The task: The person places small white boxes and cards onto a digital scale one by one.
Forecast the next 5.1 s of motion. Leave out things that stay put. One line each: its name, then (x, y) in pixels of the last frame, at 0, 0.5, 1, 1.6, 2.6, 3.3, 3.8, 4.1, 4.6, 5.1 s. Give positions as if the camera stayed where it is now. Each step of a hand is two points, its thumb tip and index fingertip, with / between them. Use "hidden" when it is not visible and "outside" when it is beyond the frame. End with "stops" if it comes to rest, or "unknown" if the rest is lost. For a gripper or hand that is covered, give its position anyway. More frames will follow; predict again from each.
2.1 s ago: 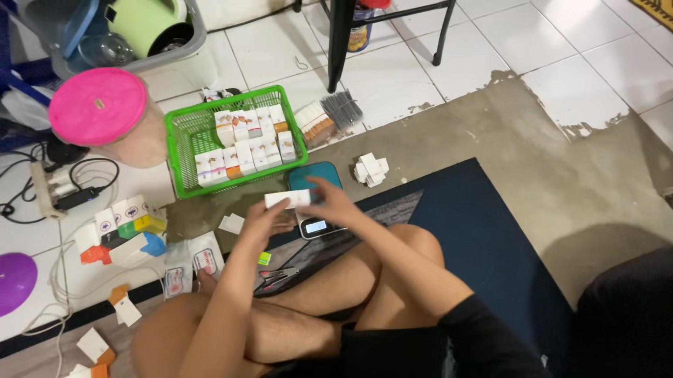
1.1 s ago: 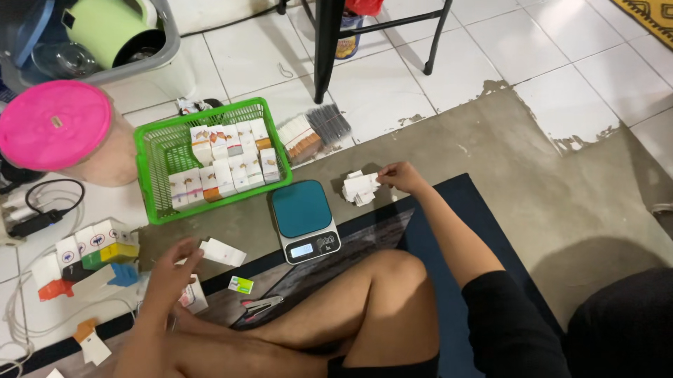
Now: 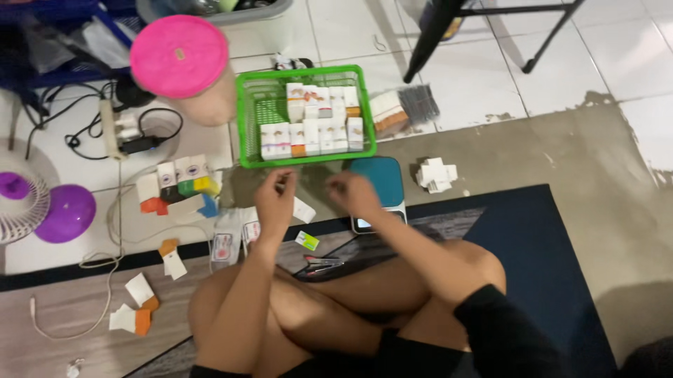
stack of white cards: hidden hidden hidden hidden (322, 180) (378, 183) stops
left hand: (292, 176)/(292, 173) (261, 167)/(264, 162) (259, 165)/(263, 160) (262, 165)/(266, 160) (263, 167)/(266, 163) (289, 177)/(291, 174) (293, 183)/(294, 181) (292, 180)/(292, 179) (289, 176)/(289, 175) (288, 175)/(290, 175)
right hand: (332, 194)/(329, 186) (292, 222)/(292, 208) (304, 226)/(300, 208) (302, 226)/(298, 204) (320, 193)/(327, 178) (393, 179)/(399, 171) (399, 172)/(403, 169) (344, 193)/(344, 187) (300, 208)/(309, 203) (305, 204)/(309, 200)

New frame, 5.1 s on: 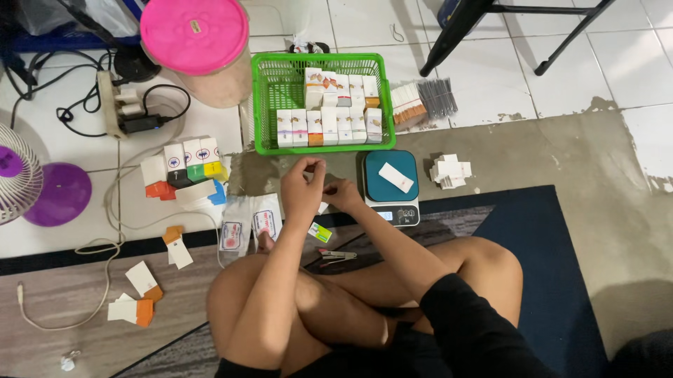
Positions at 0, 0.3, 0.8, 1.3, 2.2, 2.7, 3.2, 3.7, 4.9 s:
bunch of white cards: (322, 206) (322, 199) (359, 193) (386, 227) (376, 220) (378, 211) (379, 210) (367, 200) (371, 194)
left hand: (321, 165)/(322, 165) (320, 165)/(319, 164) (353, 194)/(343, 191) (368, 226)/(359, 228) (362, 218)/(352, 224) (363, 210)/(358, 211) (367, 211)/(361, 210) (355, 200)/(351, 200) (360, 195)/(357, 197)
right hand: (321, 196)/(324, 191) (323, 193)/(326, 190) (360, 193)/(359, 195) (378, 223)/(379, 217) (370, 219)/(367, 218) (375, 213)/(370, 214) (377, 213)/(371, 212) (428, 180)/(423, 182) (381, 187)/(383, 183)

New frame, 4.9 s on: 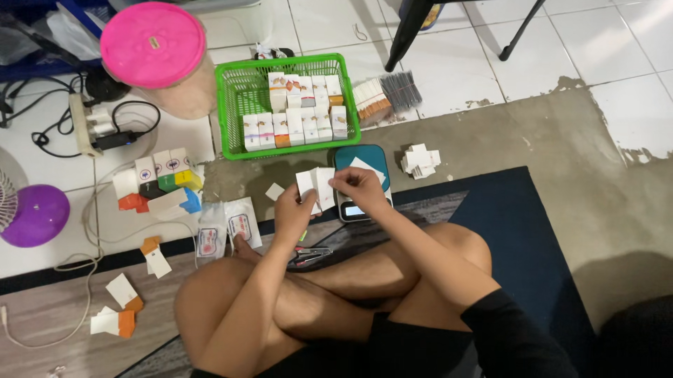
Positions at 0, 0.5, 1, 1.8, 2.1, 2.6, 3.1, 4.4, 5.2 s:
stack of white cards: (368, 169) (368, 169) (368, 169) (368, 169) (368, 169) (368, 169) (368, 169) (353, 184) (355, 186)
bunch of white cards: (316, 189) (308, 182) (313, 185) (308, 184) (312, 185) (304, 179) (287, 199) (279, 200) (279, 200)
left hand: (314, 192)/(312, 195) (305, 185)/(303, 184) (310, 187)/(308, 189) (305, 187)/(304, 187) (308, 187)/(306, 186) (301, 181)/(300, 182) (260, 174)/(268, 171) (346, 195)/(343, 177) (345, 192)/(344, 191)
right hand: (333, 182)/(334, 178) (373, 160)/(374, 155) (371, 159)/(372, 149) (369, 162)/(365, 161) (327, 185)/(328, 180) (314, 181)/(312, 180) (296, 197)/(294, 193) (366, 188)/(364, 182) (367, 189)/(367, 185)

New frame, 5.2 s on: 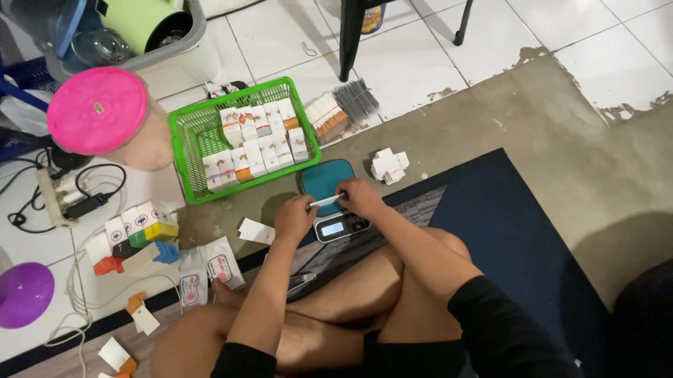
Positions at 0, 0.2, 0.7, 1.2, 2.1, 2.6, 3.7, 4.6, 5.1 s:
stack of white cards: (326, 202) (321, 197) (298, 216) (329, 250) (342, 294) (392, 162) (385, 164) stops
stack of white cards: hidden hidden hidden hidden hidden hidden (239, 231) (319, 192) (325, 192)
left hand: (316, 210)/(315, 209) (310, 205)/(308, 204) (298, 215)/(293, 218) (319, 251)/(316, 253) (285, 334)/(272, 309) (262, 294)/(260, 284) (279, 293)/(277, 287) (278, 293)/(276, 284) (276, 293)/(273, 288)
right hand: (340, 202)/(339, 198) (335, 197)/(334, 195) (315, 221)/(314, 213) (346, 247)/(345, 240) (361, 286)/(358, 281) (409, 166)/(407, 166) (255, 242)/(249, 218) (332, 204)/(332, 188) (261, 269)/(258, 258)

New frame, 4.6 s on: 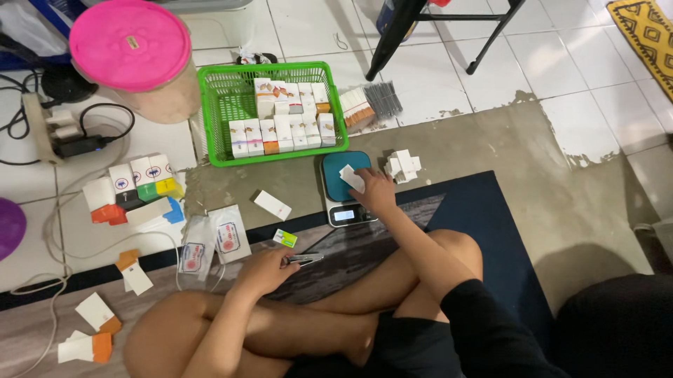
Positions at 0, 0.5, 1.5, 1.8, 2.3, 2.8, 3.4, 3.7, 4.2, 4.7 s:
white card: hidden hidden hidden hidden hidden (272, 203) (275, 200) (290, 190) (357, 176) (356, 178)
right hand: (351, 193)/(354, 178) (285, 242)/(284, 231) (362, 185)/(368, 173) (362, 185)/(368, 174) (368, 177)/(370, 171) (284, 206)/(282, 201) (289, 204)/(288, 200) (303, 193)/(304, 189) (370, 183)/(371, 179) (383, 174)/(384, 168)

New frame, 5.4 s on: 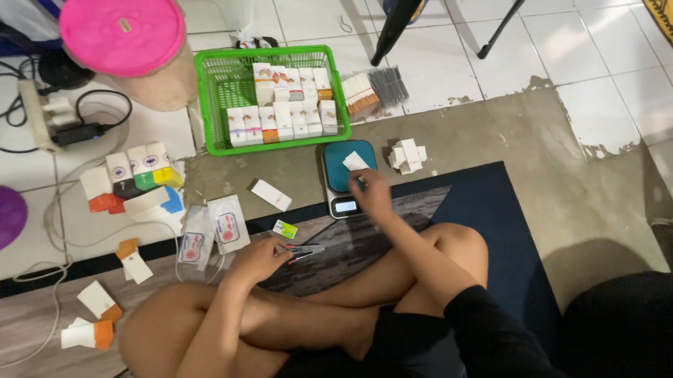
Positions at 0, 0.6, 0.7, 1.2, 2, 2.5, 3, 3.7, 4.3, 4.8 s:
white card: hidden (268, 194) (269, 193) (285, 183) (362, 167) (366, 157) (326, 171) (272, 193) stops
right hand: (353, 184)/(351, 178) (274, 195)/(284, 192) (277, 194)/(286, 191) (296, 183)/(302, 182) (370, 171)/(374, 168) (372, 162)/(378, 159) (337, 174)/(339, 171) (279, 200)/(283, 192) (367, 185)/(361, 170) (283, 244)/(279, 235)

